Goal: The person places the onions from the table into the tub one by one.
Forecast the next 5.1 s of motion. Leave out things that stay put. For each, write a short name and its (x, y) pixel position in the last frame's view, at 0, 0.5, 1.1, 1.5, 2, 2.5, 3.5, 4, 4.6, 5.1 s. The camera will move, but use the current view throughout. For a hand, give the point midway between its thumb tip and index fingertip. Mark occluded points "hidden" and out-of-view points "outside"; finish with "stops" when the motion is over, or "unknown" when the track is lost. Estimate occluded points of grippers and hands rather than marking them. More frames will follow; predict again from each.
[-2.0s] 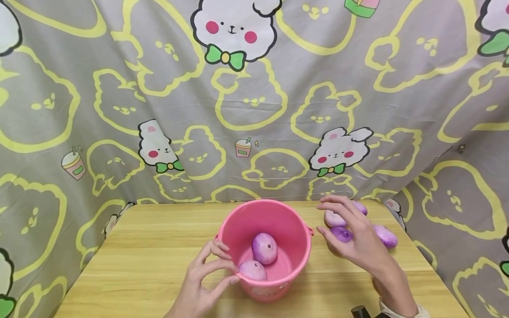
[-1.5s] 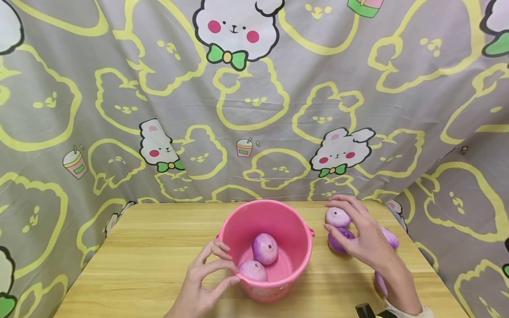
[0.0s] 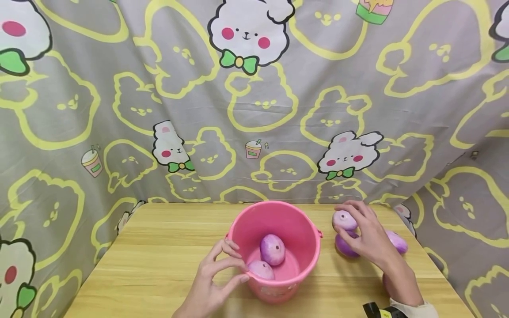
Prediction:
right hand: (338, 222) (340, 226) (339, 232) (340, 236) (342, 238) (342, 239) (339, 244) (340, 244) (341, 242) (343, 237)

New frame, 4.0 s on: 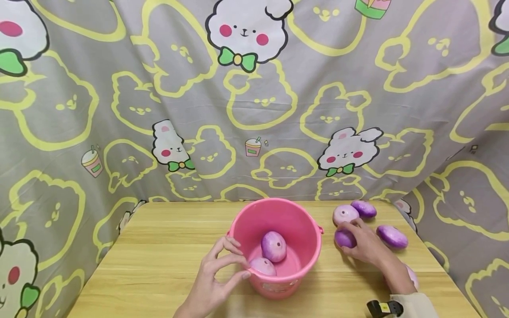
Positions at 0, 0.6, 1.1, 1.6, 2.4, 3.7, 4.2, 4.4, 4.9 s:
dark purple onion: (346, 238) (346, 237) (349, 231) (352, 226) (355, 219) (363, 209) stops
right hand: (340, 241) (341, 239) (344, 234) (346, 230) (350, 222) (358, 215) stops

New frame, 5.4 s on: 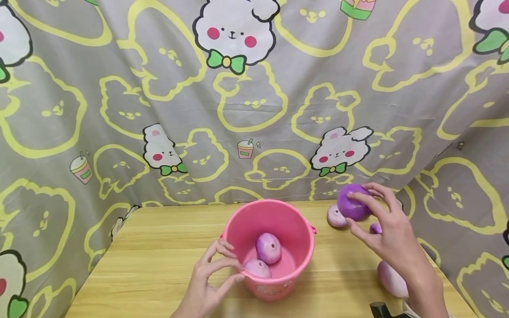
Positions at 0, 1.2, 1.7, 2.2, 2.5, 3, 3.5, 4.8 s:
dark purple onion: (354, 202) (345, 203) (340, 205) (329, 210) (324, 210) (316, 214) (307, 218) (283, 244)
right hand: (351, 211) (344, 213) (339, 217) (330, 223) (326, 223) (317, 227) (309, 230) (296, 239)

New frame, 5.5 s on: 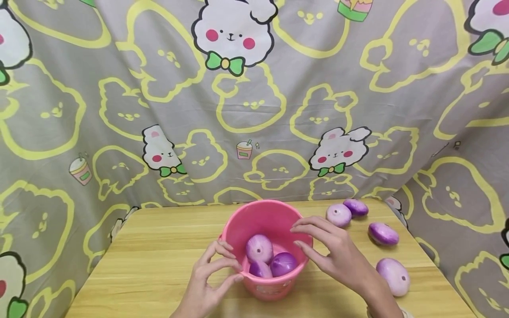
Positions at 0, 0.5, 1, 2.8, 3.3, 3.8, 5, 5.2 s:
right hand: (295, 241) (300, 240) (316, 241) (355, 261) (362, 263) (372, 265) (385, 280) (387, 281)

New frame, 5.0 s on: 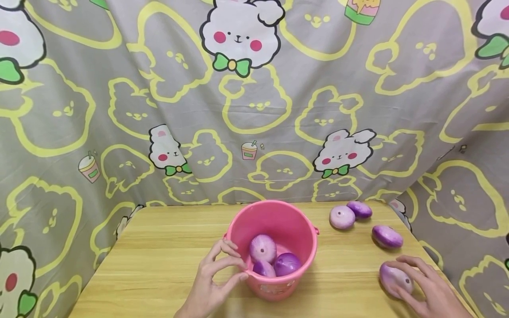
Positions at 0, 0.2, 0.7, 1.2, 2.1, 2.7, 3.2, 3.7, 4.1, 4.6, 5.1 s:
pale purple and white onion: (396, 279) (396, 279) (396, 280) (396, 278) (395, 278) (395, 276) (393, 269) (391, 262) (386, 255) (381, 247) (375, 239)
right hand: (389, 282) (391, 283) (390, 284) (390, 283) (390, 280) (388, 278) (387, 270) (384, 265) (378, 256) (373, 250) (370, 241)

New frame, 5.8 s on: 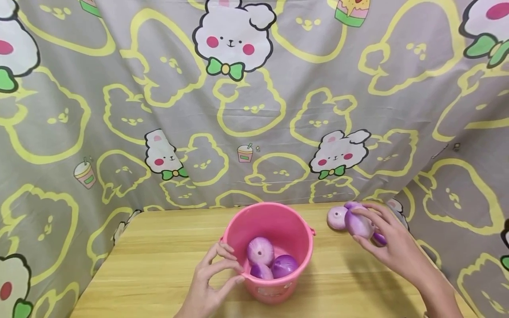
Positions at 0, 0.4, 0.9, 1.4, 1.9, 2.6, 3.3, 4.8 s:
pale purple and white onion: (360, 223) (357, 215) (352, 209) (350, 206) (346, 205) (342, 203) (343, 201) (324, 205)
right hand: (357, 226) (354, 220) (349, 214) (348, 211) (346, 211) (342, 211) (344, 211) (327, 215)

